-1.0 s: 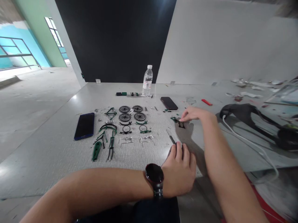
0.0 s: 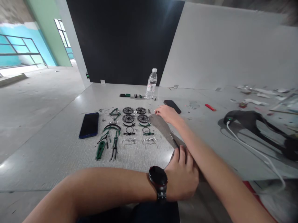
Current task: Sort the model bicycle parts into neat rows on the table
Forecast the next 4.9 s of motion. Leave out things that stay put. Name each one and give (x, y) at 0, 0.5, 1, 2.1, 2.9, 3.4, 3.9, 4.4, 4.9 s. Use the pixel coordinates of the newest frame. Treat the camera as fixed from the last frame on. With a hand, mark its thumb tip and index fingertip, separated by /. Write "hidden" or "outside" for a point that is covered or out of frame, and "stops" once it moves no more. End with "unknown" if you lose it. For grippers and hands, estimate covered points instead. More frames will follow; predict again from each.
left hand: (196, 177)/(193, 157) (197, 178)/(193, 157) (196, 177)/(193, 157) (196, 176)/(193, 157) (196, 175)/(193, 157) (196, 175)/(192, 157) (196, 175)/(192, 158) (225, 205)/(195, 157) (193, 156)/(182, 143)
right hand: (157, 113)/(156, 115) (160, 112)/(155, 111) (157, 112)/(156, 111) (157, 113)/(157, 113) (157, 113)/(156, 113) (156, 113)/(156, 113) (155, 112)/(156, 113) (174, 106)/(174, 108) (173, 112)/(171, 112)

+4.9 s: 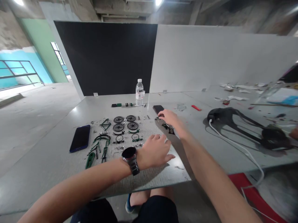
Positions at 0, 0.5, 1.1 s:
left hand: (175, 155)/(167, 144) (175, 174)/(168, 156) (174, 169)/(170, 154)

